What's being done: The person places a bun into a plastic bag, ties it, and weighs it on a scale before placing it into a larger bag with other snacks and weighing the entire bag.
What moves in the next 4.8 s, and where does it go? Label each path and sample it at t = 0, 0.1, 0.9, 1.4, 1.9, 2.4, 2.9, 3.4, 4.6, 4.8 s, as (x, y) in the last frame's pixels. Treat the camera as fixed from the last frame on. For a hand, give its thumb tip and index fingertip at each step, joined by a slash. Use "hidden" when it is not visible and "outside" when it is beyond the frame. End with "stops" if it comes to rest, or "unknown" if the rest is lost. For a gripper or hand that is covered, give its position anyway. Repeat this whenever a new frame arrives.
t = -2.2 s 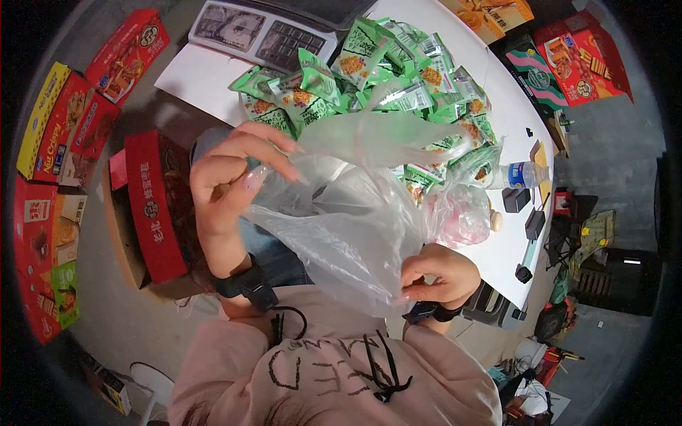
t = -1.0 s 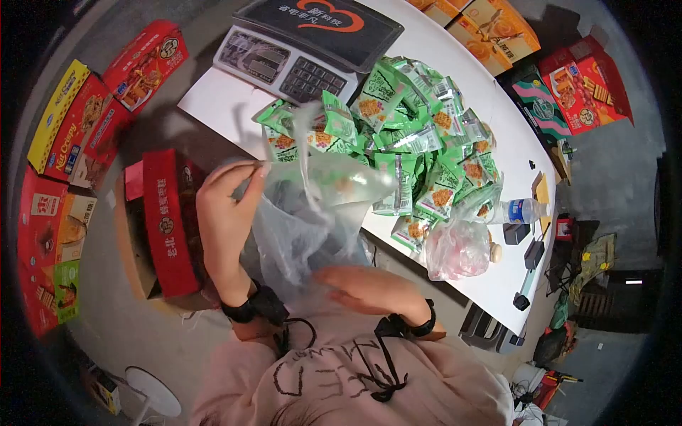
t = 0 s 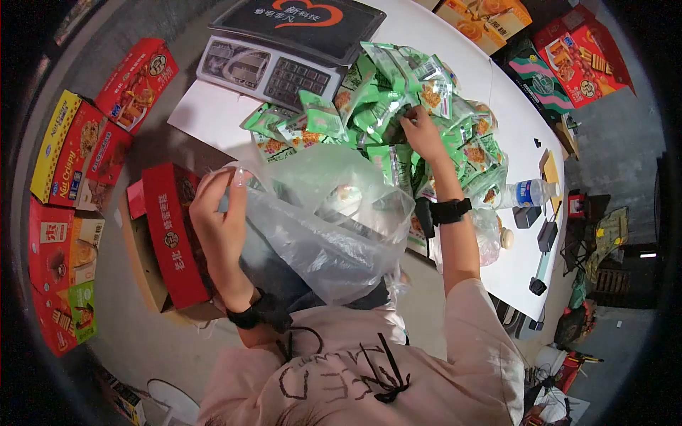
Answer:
translucent plastic bag: (325, 222) (328, 221) (331, 223) (327, 227) (327, 227) (328, 227) (329, 228) (328, 229) (316, 234) (314, 231)
wrapped bun with blue stripe: hidden hidden hidden hidden hidden hidden hidden (414, 101) (419, 165) (403, 215)
left hand: (239, 178)/(238, 174) (237, 178)/(236, 173) (249, 174)/(247, 163) (243, 173)/(245, 163) (244, 175)/(246, 164) (246, 175)/(249, 164) (249, 174)/(253, 162) (246, 175)/(250, 164) (219, 176)/(227, 170) (225, 172)/(230, 167)
right hand: (403, 120)/(409, 114) (402, 114)/(407, 108) (419, 117)/(410, 103) (403, 115)/(411, 106) (397, 109)/(404, 108) (396, 106)/(401, 114) (399, 92)/(396, 100) (425, 81)/(423, 91) (449, 168)/(443, 167) (437, 215)/(424, 204)

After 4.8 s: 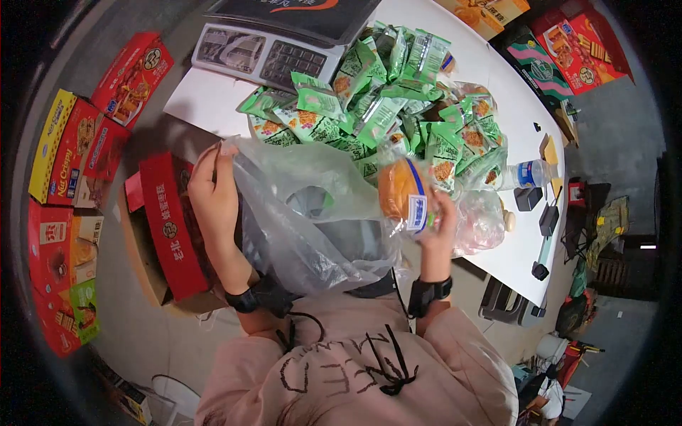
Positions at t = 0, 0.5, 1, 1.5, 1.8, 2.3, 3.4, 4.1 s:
translucent plastic bag: (314, 215) (319, 212) (330, 212) (329, 239) (347, 240) stops
wrapped bun with blue stripe: (405, 194) (371, 169) (420, 125) (410, 226) (404, 222) (403, 162) (446, 191) (436, 167)
left hand: (222, 151)/(227, 148) (243, 141)/(241, 135) (263, 130)/(275, 117) (390, 196)/(386, 178) (382, 189)/(374, 191) (356, 130)/(358, 140) (425, 171)/(416, 198) (406, 155)/(401, 171)
right hand: (439, 194)/(425, 183) (404, 176)/(395, 166) (453, 152)/(448, 155) (450, 217)/(448, 227) (449, 206)/(442, 220) (472, 179)/(437, 154) (484, 186)/(463, 171) (471, 183)/(442, 167)

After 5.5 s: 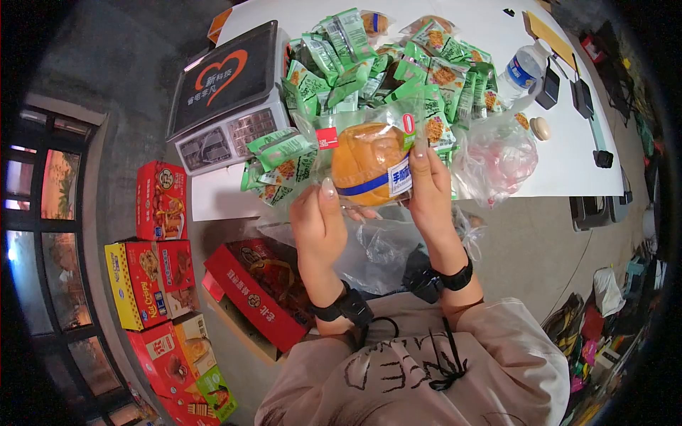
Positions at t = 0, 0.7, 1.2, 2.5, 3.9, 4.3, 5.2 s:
wrapped bun with blue stripe: (369, 163) (390, 222) (390, 200) (382, 198) (343, 157) (367, 164) (377, 202)
left hand: (326, 183)/(350, 187) (355, 202)/(346, 222) (337, 226)/(342, 209) (354, 233)/(357, 209) (341, 182)/(312, 157) (363, 198)/(369, 163) (282, 193)/(293, 177)
right hand: (420, 144)/(395, 152) (415, 185)/(402, 185) (413, 161)/(402, 178) (409, 160)/(394, 175) (413, 148)/(393, 121) (400, 140)/(381, 125) (422, 169)/(382, 136)

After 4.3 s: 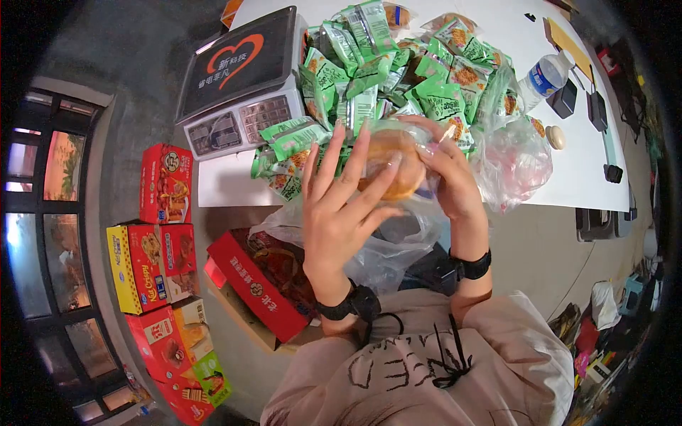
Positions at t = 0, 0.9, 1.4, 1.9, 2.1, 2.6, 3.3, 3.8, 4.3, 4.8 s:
translucent plastic bag: (389, 245) (389, 245) (351, 234) (341, 231) (347, 231) (348, 231) (351, 227) (361, 236) (368, 230) (366, 232)
wrapped bun with blue stripe: (392, 163) (406, 204) (394, 224) (386, 253) (371, 219) (361, 214) (356, 211) (365, 225) stops
left hand: (383, 197)/(394, 162) (299, 187)/(310, 170) (315, 208)/(302, 193) (291, 179)/(305, 179) (290, 179)/(305, 175) (259, 188)/(275, 180) (239, 205)/(253, 195) (237, 208)/(248, 195) (296, 227)/(311, 213) (296, 207)/(311, 203)
right hand: (427, 141)/(406, 123) (450, 174)/(409, 134) (388, 211)/(378, 203) (375, 238)/(381, 239) (370, 204)/(381, 213) (376, 209)/(384, 191) (440, 230)/(448, 228) (460, 111)/(456, 107) (432, 51)/(439, 50) (424, 68)/(431, 56)

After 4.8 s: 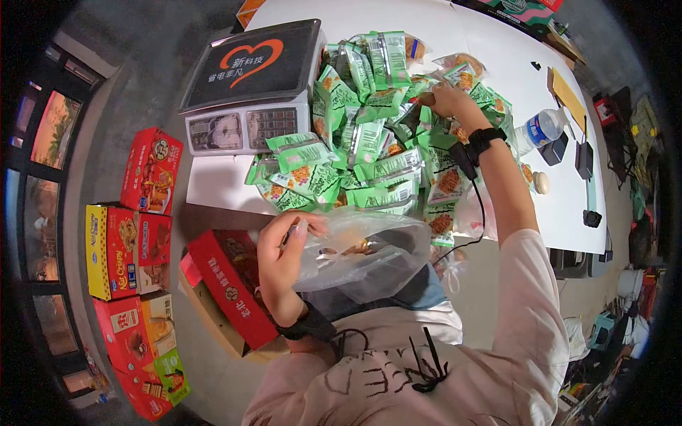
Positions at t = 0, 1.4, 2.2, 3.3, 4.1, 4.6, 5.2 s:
translucent plastic bag: (362, 253) (354, 258) (374, 263) stops
wrapped bun with blue stripe: hidden (409, 96) (343, 190) (323, 199) (320, 201) (332, 203) (349, 225)
green snack packet: (439, 224) (439, 224) hidden (450, 217) (461, 228) (480, 183) (471, 186)
clear bag with pink contents: (472, 213) (472, 213) (472, 213) (472, 213) (472, 213) (512, 192) (506, 178)
left hand: (304, 223)/(317, 221) (277, 221)/(297, 221) (320, 250)/(298, 186) (266, 211)/(293, 183) (264, 206)/(291, 181) (278, 214)/(299, 182) (303, 220)/(312, 190)
right hand: (430, 104)/(438, 94) (419, 94)/(418, 91) (364, 241)/(366, 234) (437, 230)/(451, 220) (450, 246)/(477, 223) (481, 211)/(492, 181) (473, 205)/(483, 177)

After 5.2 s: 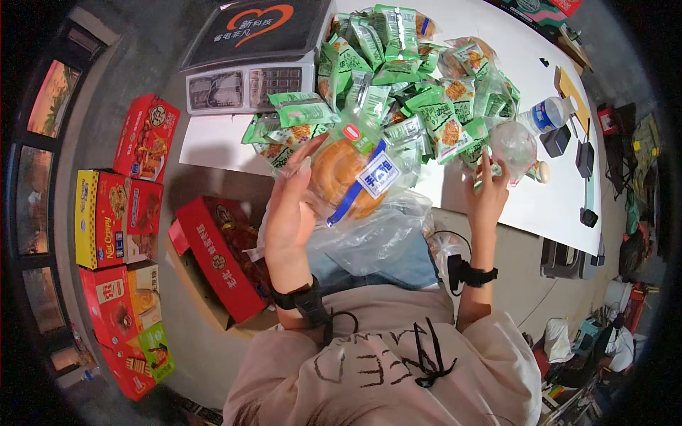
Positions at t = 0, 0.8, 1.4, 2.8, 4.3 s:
wrapped bun with blue stripe: (352, 177) (349, 212) (352, 196) (383, 231) (392, 202)
left hand: (303, 166)/(314, 139) (314, 170)/(327, 156) (305, 182)/(302, 149) (369, 243)/(347, 168) (376, 228)/(374, 164)
right hand: (476, 180)/(488, 151) (380, 200)/(362, 169) (388, 181)/(371, 144) (398, 200)/(390, 202) (396, 149)/(374, 156)

